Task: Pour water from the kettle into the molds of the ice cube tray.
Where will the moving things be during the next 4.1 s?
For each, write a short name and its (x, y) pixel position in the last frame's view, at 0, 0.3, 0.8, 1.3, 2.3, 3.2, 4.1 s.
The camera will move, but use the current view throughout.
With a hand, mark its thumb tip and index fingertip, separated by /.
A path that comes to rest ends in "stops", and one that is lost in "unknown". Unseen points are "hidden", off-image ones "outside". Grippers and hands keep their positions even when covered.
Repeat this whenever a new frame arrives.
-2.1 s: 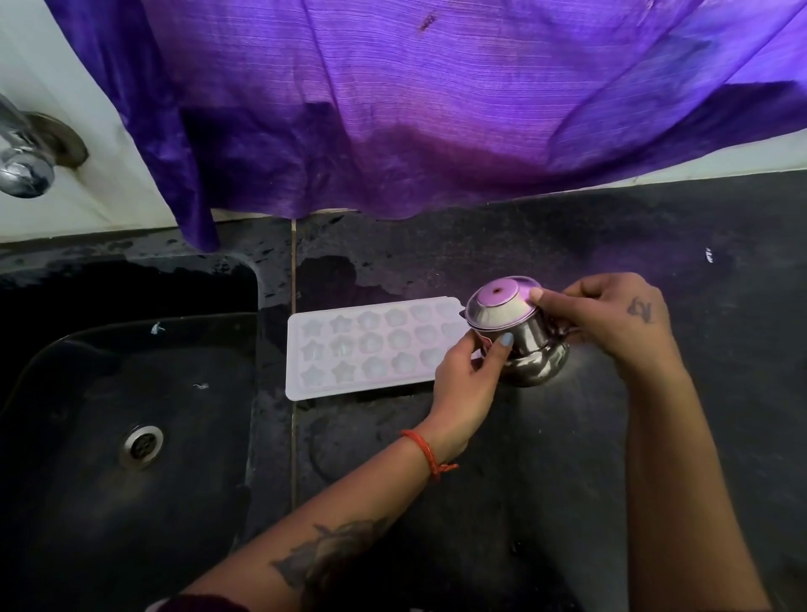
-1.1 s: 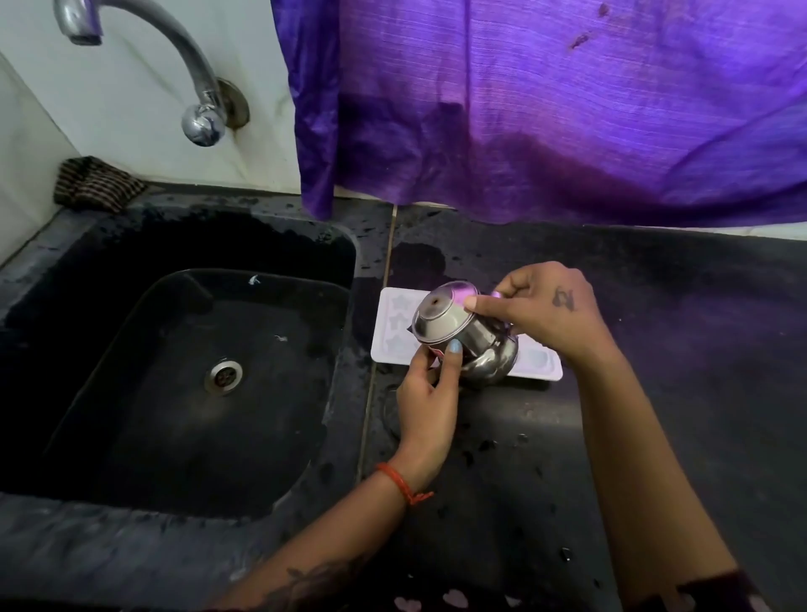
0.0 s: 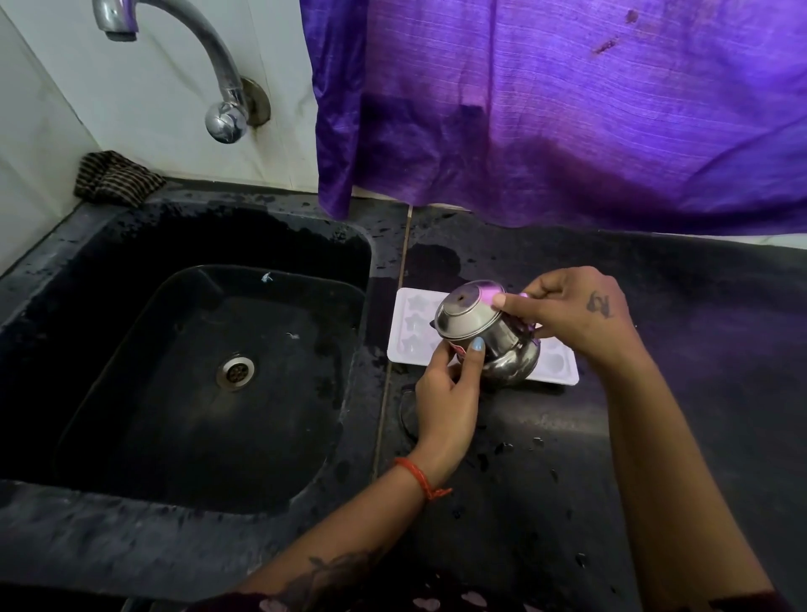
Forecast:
small steel kettle with lid: (487, 332) (501, 333) (517, 345) (522, 347) (553, 352) (547, 357) (576, 360)
left hand: (487, 340)/(489, 336) (495, 341)/(500, 336) (509, 345)/(514, 348) (508, 350)/(517, 349) (545, 352)/(547, 356) (533, 359)/(540, 358) (575, 362)/(573, 362)
right hand: (488, 294)/(511, 313) (505, 296)/(526, 315) (512, 296)/(538, 321) (514, 296)/(542, 323) (557, 305)/(577, 332) (545, 306)/(573, 334) (586, 319)/(604, 342)

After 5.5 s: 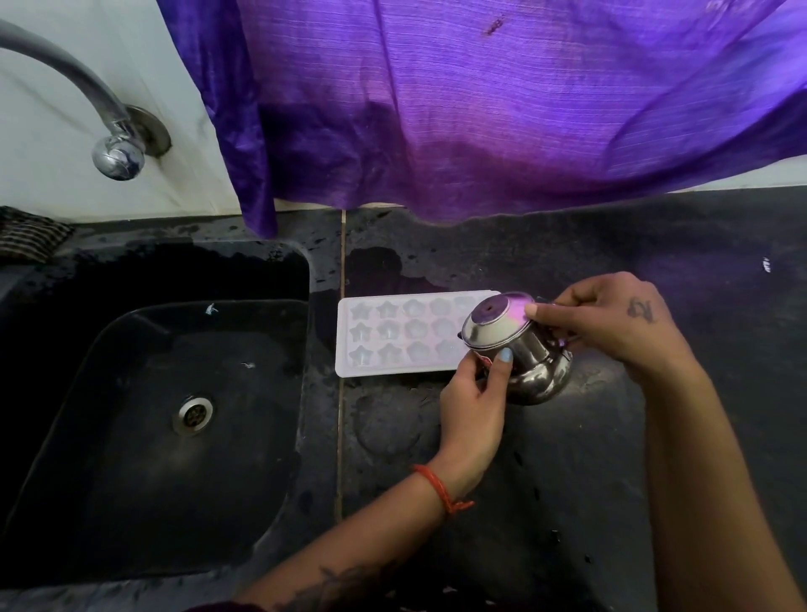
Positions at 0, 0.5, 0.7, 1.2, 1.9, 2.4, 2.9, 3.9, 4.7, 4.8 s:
small steel kettle with lid: (517, 346) (542, 350) (547, 354) (548, 356) (546, 352) (565, 352) (571, 356) (572, 356) (506, 301) (495, 292)
left hand: (508, 348)/(511, 344) (531, 350)/(537, 355) (531, 352)/(537, 355) (529, 351)/(535, 352) (536, 348)/(540, 354) (551, 348)/(555, 355) (550, 347)/(554, 358) (558, 351)/(560, 358) (511, 307)/(498, 293) (498, 299)/(485, 284)
right hand: (521, 305)/(542, 325) (544, 304)/(566, 324) (547, 304)/(568, 327) (546, 302)/(571, 328) (549, 307)/(568, 327) (572, 305)/(591, 330) (574, 299)/(595, 328) (577, 306)/(599, 331) (531, 269)/(540, 286) (520, 261)/(529, 280)

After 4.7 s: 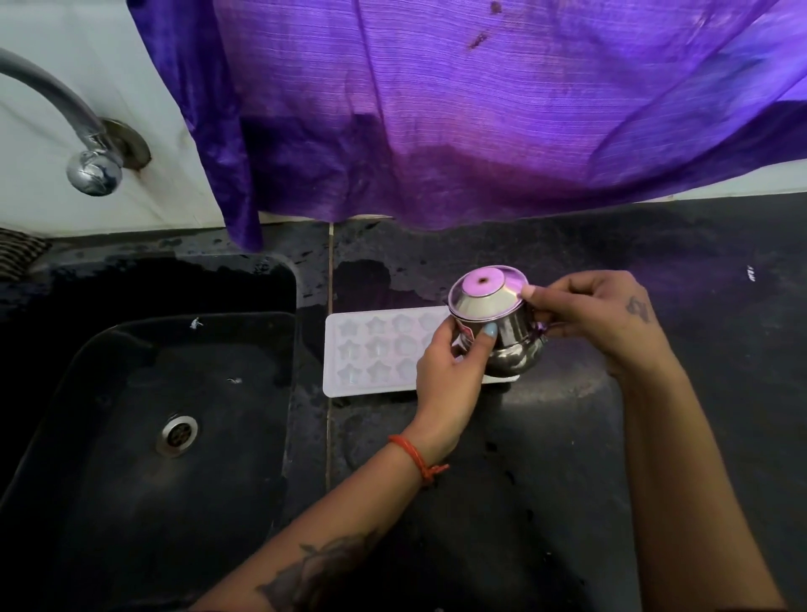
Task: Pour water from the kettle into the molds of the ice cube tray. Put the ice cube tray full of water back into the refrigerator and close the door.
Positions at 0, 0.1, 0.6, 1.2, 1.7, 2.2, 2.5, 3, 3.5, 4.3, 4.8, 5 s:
small steel kettle with lid: (496, 319) (484, 311) (425, 272) (369, 249) (365, 254) (371, 260) stops
white ice cube tray: (417, 351) (417, 351) (417, 351) (417, 351) (417, 351) (417, 351) (421, 347) (421, 348) (399, 360) (294, 502) outside outside
left hand: (501, 327)/(487, 311) (487, 319)/(473, 302) (427, 279)/(405, 264) (376, 271)/(361, 244) (375, 280)/(351, 253) (332, 315)/(303, 293) (338, 346)/(308, 322) (337, 369)/(331, 352) (313, 394)/(308, 375) outside/(160, 579) outside outside
right hand: (520, 288)/(529, 305) (509, 280)/(518, 298) (448, 244)/(458, 264) (392, 233)/(398, 243) (392, 243)/(396, 251) (456, 271)/(467, 256) (492, 321)/(511, 298) (498, 347)/(499, 339) (479, 357)/(481, 346) (394, 454)/(393, 432) (311, 528)/(302, 500) (269, 565)/(257, 536)

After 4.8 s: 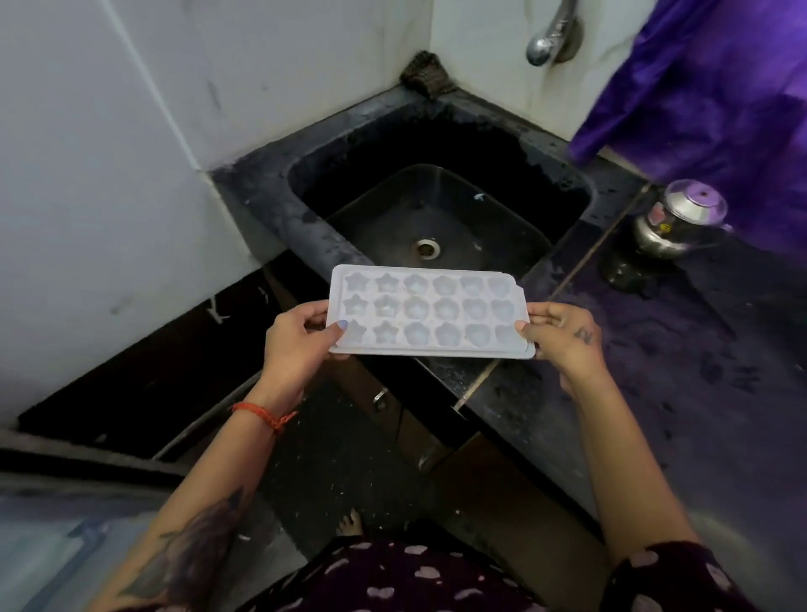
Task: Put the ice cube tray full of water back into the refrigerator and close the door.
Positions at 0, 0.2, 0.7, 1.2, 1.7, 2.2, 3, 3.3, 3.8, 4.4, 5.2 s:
white ice cube tray: (430, 312) (398, 321) (323, 401) (158, 566) outside outside hidden hidden hidden hidden hidden
left hand: (343, 321)/(339, 301) (310, 347)/(299, 324) (239, 485)/(216, 460) outside outside outside unknown
right hand: (514, 325)/(518, 310) (482, 319)/(484, 302) (407, 355)/(403, 338) (258, 458)/(252, 429) outside outside outside unknown

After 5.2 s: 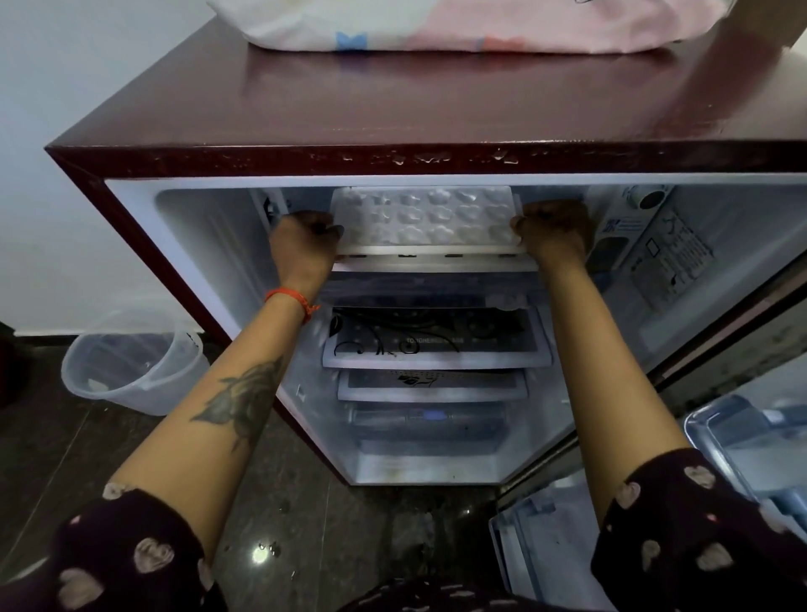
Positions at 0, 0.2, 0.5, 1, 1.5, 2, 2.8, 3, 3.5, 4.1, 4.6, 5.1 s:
left hand: (337, 224)/(325, 214) (335, 213)/(327, 206) (340, 212)/(332, 208) (338, 208)/(334, 209) (360, 224)/(341, 212) (373, 274)/(351, 241) (363, 484)/(326, 413) (371, 567)/(329, 486) outside outside unknown
right hand: (517, 219)/(516, 227) (511, 207)/(518, 211) (511, 202)/(520, 194) (508, 208)/(518, 199) (483, 211)/(503, 203) (450, 265)/(473, 241) (398, 498)/(436, 440) (406, 595)/(440, 509) outside unknown

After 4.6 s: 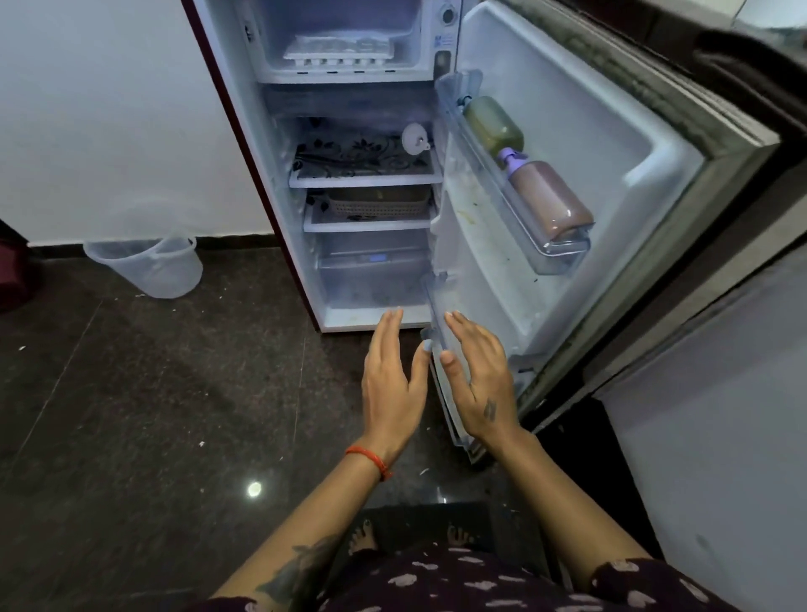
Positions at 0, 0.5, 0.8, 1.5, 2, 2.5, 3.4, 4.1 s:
maroon refrigerator door: (555, 227) (555, 227) (533, 235) (452, 237) (409, 224) (415, 188) (394, 164) (403, 149)
left hand: (427, 341)/(399, 307) (564, 360)/(525, 319) (612, 351)/(568, 301) (531, 336)/(474, 300) (415, 307)/(355, 290) (305, 261)/(273, 254) (218, 162)/(217, 168) (218, 130)/(217, 125)
right hand: (444, 344)/(445, 312) (606, 352)/(601, 331) (662, 322)/(675, 299) (544, 331)/(549, 307) (454, 307)/(477, 279) (340, 275)/(366, 256) (241, 197)/(259, 169) (261, 158)/(278, 131)

